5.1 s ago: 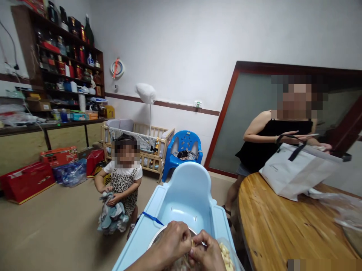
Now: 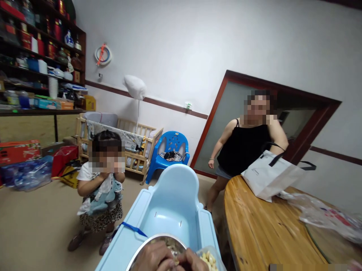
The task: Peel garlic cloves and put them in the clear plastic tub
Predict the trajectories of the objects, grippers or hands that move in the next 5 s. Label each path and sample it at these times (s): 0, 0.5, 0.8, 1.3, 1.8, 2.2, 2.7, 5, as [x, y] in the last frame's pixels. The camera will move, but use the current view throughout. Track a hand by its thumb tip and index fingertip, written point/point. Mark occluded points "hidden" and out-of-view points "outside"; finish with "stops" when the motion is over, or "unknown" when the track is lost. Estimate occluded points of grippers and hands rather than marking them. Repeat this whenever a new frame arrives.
garlic clove: [176, 262] [176, 258] [176, 256] [176, 252] [171, 262] [170, 267] [170, 268] hidden

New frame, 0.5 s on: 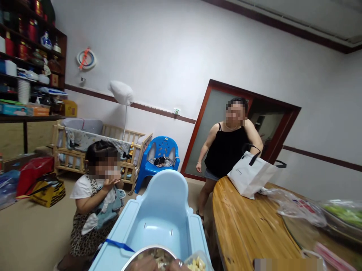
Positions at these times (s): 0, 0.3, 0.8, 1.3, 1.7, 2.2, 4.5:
garlic clove: [164, 268] [164, 265] [164, 261] outside outside outside hidden

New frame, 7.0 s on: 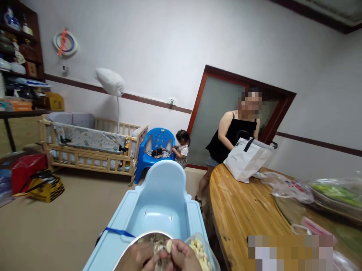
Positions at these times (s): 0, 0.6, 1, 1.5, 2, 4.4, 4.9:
garlic clove: [169, 245] [159, 254] [178, 240] hidden hidden hidden hidden
steel bowl of garlic and skins: [150, 260] [150, 260] [150, 260] [157, 267] outside [156, 259] [156, 259]
left hand: [158, 254]/[156, 269] [155, 251]/[155, 264] [149, 240]/[152, 253] [137, 242]/[142, 244] [131, 250]/[131, 258] [158, 258]/[161, 266] [147, 240]/[144, 258]
right hand: [171, 242]/[165, 249] [160, 254]/[155, 260] [175, 238]/[173, 238] [209, 245]/[200, 242] [209, 236]/[202, 238] unknown

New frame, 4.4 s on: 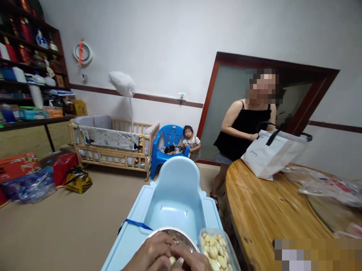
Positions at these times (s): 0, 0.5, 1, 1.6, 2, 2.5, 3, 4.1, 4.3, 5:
steel bowl of garlic and skins: [169, 258] [169, 258] [167, 264] [166, 270] stops
left hand: [173, 256]/[177, 263] [162, 236]/[160, 252] [160, 228]/[161, 238] [165, 256]/[168, 255] [161, 262]/[165, 266] [161, 244]/[163, 249] [160, 242]/[167, 244] outside/[165, 266] outside outside

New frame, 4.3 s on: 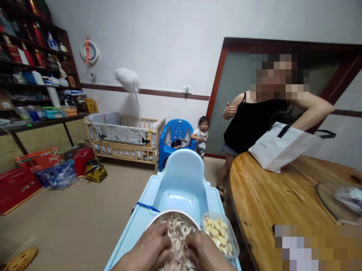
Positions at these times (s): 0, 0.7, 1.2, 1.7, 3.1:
left hand: [170, 250]/[169, 254] [174, 245]/[177, 246] [171, 226]/[173, 234] [174, 229]/[179, 230] [179, 236]/[182, 224]
right hand: [192, 252]/[188, 257] [197, 241]/[191, 239] [196, 230]/[192, 240] [195, 233]/[189, 239] [179, 231]/[177, 230]

